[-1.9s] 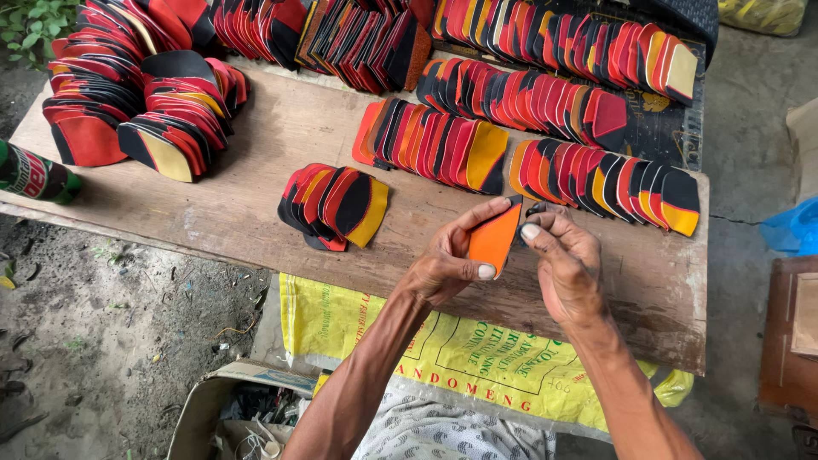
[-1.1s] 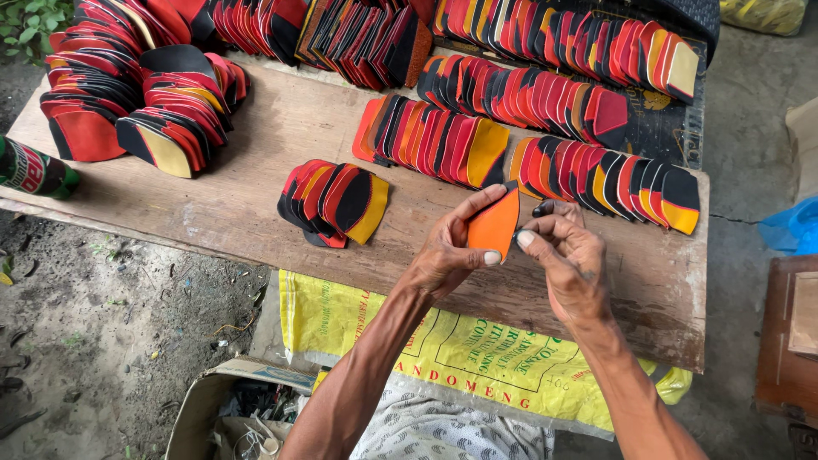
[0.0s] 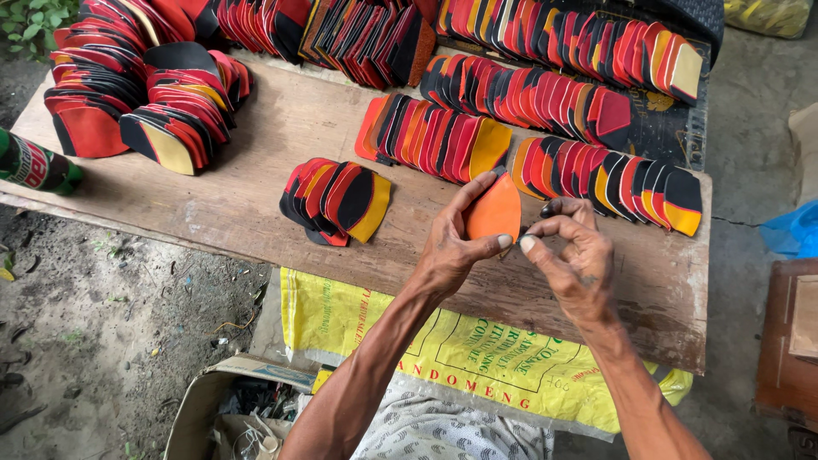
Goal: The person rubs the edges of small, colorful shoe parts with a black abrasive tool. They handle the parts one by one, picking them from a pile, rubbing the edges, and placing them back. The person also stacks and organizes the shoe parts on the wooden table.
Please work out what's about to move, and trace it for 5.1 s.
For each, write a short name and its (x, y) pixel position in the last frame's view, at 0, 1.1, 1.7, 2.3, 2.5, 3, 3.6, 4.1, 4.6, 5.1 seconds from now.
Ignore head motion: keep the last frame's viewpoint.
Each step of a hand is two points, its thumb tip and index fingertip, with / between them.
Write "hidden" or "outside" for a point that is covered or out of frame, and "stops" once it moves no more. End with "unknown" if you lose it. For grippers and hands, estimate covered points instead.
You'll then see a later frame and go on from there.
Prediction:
orange shoe part with black tip: (495, 211) (500, 226) (502, 246) (493, 222) (490, 213) (493, 213) (470, 193) (662, 57) (635, 137) (618, 132)
left hand: (510, 243)/(492, 177) (502, 265)/(504, 193) (484, 271)/(512, 217) (491, 256)/(495, 190) (500, 250)/(488, 181) (504, 248)/(487, 179) (471, 215)/(471, 156) (650, 54)/(670, 29) (625, 131)/(632, 121) (582, 136)/(597, 105)
right hand: (527, 246)/(527, 243) (534, 234)/(535, 229) (544, 228)/(546, 222) (543, 240)/(543, 233) (528, 249)/(528, 241) (522, 251)/(526, 245) (523, 246)/(531, 237) (525, 250)/(532, 241) stops

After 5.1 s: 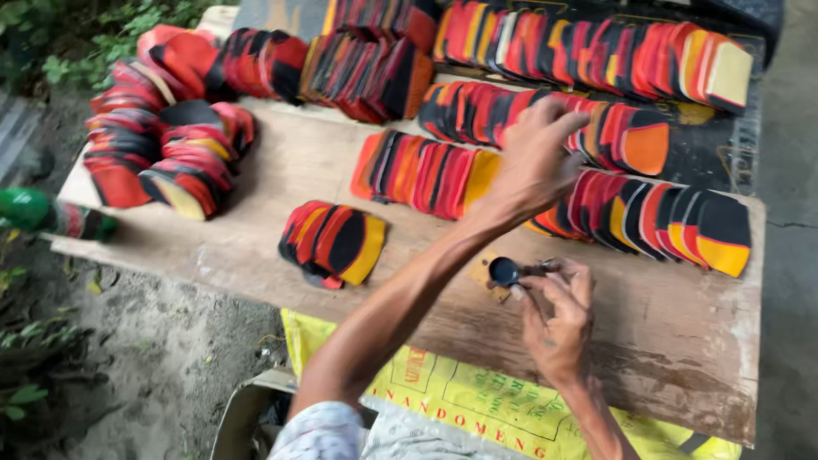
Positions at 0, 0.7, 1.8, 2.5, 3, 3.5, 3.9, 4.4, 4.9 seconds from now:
yellow and black shoe part: (358, 247) hidden (457, 304) (463, 320) (462, 323) (463, 313) (464, 310) (463, 303) (420, 271)
small black rubbing tool: (515, 286) (470, 280) (478, 291) (496, 291) (497, 287) (492, 300) (489, 301) (490, 291) (480, 280)
left hand: (573, 152)/(586, 116) (323, 267)/(342, 240) (452, 312)/(464, 266) (458, 333)/(478, 290) (457, 334)/(478, 292) (462, 325)/(479, 280) (463, 320)/(479, 275) (452, 331)/(474, 263) (417, 290)/(420, 245)
right hand: (517, 290)/(524, 281) (481, 285)/(467, 280) (486, 299)/(487, 288) (503, 297)/(505, 289) (506, 292)/(508, 285) (497, 306)/(500, 299) (492, 308)/(494, 301) (496, 298)/(498, 293) (487, 285)/(478, 280)

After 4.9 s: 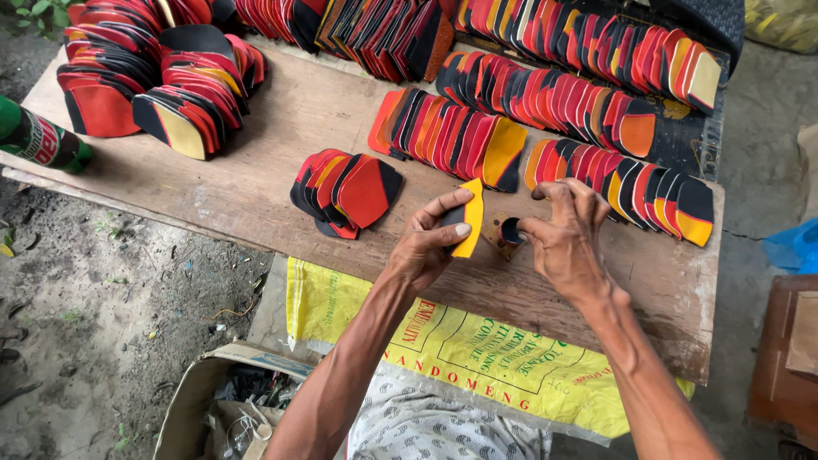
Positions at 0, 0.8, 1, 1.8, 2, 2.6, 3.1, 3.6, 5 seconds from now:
yellow and black shoe part: (464, 218) (480, 227) (497, 230) (507, 225) (507, 223) (509, 218) (515, 222) (515, 218) (518, 241)
small black rubbing tool: (520, 231) (525, 228) (526, 224) (530, 233) (520, 249) (520, 248) (533, 234) (529, 249) (545, 233)
left hand: (466, 232)/(467, 195) (477, 255)/(491, 199) (491, 259)/(508, 202) (500, 258)/(516, 198) (500, 254)/(513, 194) (503, 247)/(513, 192) (508, 254)/(523, 196) (509, 247)/(519, 192) (508, 263)/(527, 215)
right hand: (526, 236)/(519, 231) (532, 231)/(532, 223) (536, 230)/(534, 222) (537, 240)/(536, 234) (525, 258)/(524, 254) (524, 257)/(525, 254) (540, 242)/(539, 238) (531, 257)/(532, 252) (550, 239)/(551, 234)

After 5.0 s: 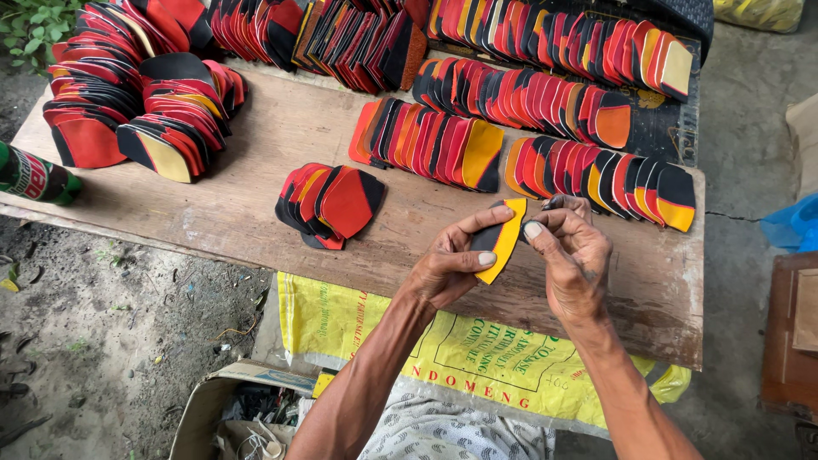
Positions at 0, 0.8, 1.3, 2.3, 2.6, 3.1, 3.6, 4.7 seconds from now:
yellow and black shoe part: (498, 239) (487, 250) (494, 234) (516, 156) (622, 107) (615, 135) stops
red and black shoe part: (351, 201) (351, 201) (351, 201) (351, 201) (351, 201) (351, 201) (351, 201) (368, 224)
small black rubbing tool: (525, 229) (541, 221) (514, 240) (523, 253) (527, 251) (530, 251) (539, 250) (470, 238)
small pile of colorful shoe parts: (314, 203) (314, 203) (314, 203) (314, 203) (314, 203) (314, 203) (314, 203) (299, 222)
left hand: (490, 261)/(507, 213) (470, 268)/(501, 224) (485, 258)/(502, 204) (510, 169)/(532, 130) (621, 92)/(640, 62) (611, 124)/(625, 106) (591, 114)/(595, 83) (345, 235)/(367, 189)
right hand: (530, 235)/(531, 230) (550, 220)/(552, 215) (523, 246)/(522, 241) (526, 260)/(530, 257) (527, 257)/(531, 253) (524, 255)/(530, 250) (539, 253)/(545, 248) (475, 242)/(464, 237)

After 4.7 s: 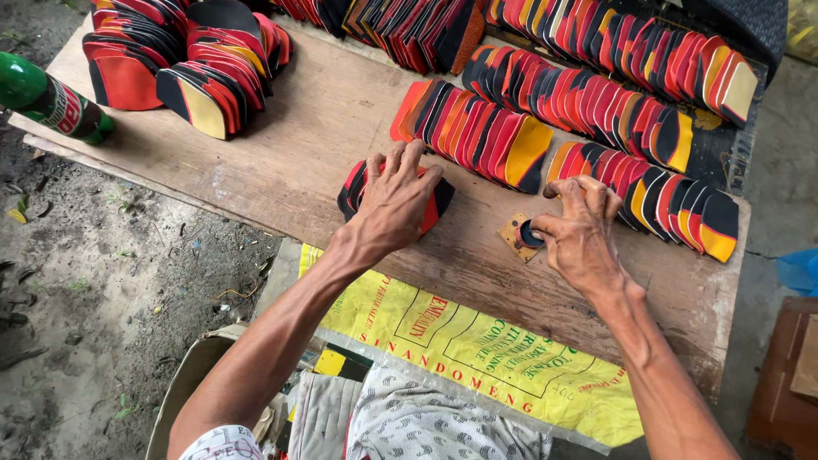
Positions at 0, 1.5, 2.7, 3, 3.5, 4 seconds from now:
red and black shoe part: (432, 204) (533, 247) (536, 264) (536, 265) (536, 263) (540, 246)
small black rubbing tool: (536, 233) (560, 246) (575, 245) (577, 245) (580, 245) (565, 250)
small pile of colorful shoe parts: (364, 194) (404, 207) stops
left hand: (407, 213)/(437, 169) (530, 252)/(542, 209) (528, 275)/(550, 234) (528, 277)/(551, 236) (531, 272)/(553, 233) (538, 260)/(550, 209)
right hand: (541, 237)/(530, 230) (565, 253)/(567, 247) (579, 251)/(582, 245) (585, 249)/(588, 244) (589, 248)/(590, 245) (567, 259)/(568, 255)

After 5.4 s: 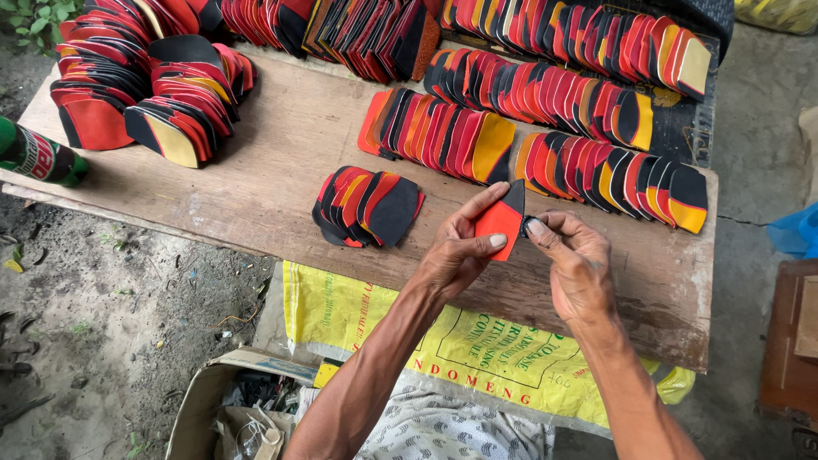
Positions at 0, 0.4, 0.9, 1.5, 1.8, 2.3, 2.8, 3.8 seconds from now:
small black rubbing tool: (527, 225) (525, 232) (516, 239) (509, 249) (510, 247) (531, 224) (533, 224) (528, 237)
left hand: (502, 242)/(504, 185) (502, 242)/(504, 185) (500, 235)/(502, 184) (498, 231)/(499, 181) (498, 232)/(500, 183) (500, 248)/(513, 192) (501, 247)/(514, 192) (491, 238)/(500, 201)
right hand: (535, 229)/(538, 220) (533, 239)/(530, 233) (522, 246)/(522, 243) (512, 257)/(517, 249) (512, 254)/(515, 250) (535, 229)/(537, 225) (538, 225)/(541, 222) (530, 247)/(532, 240)

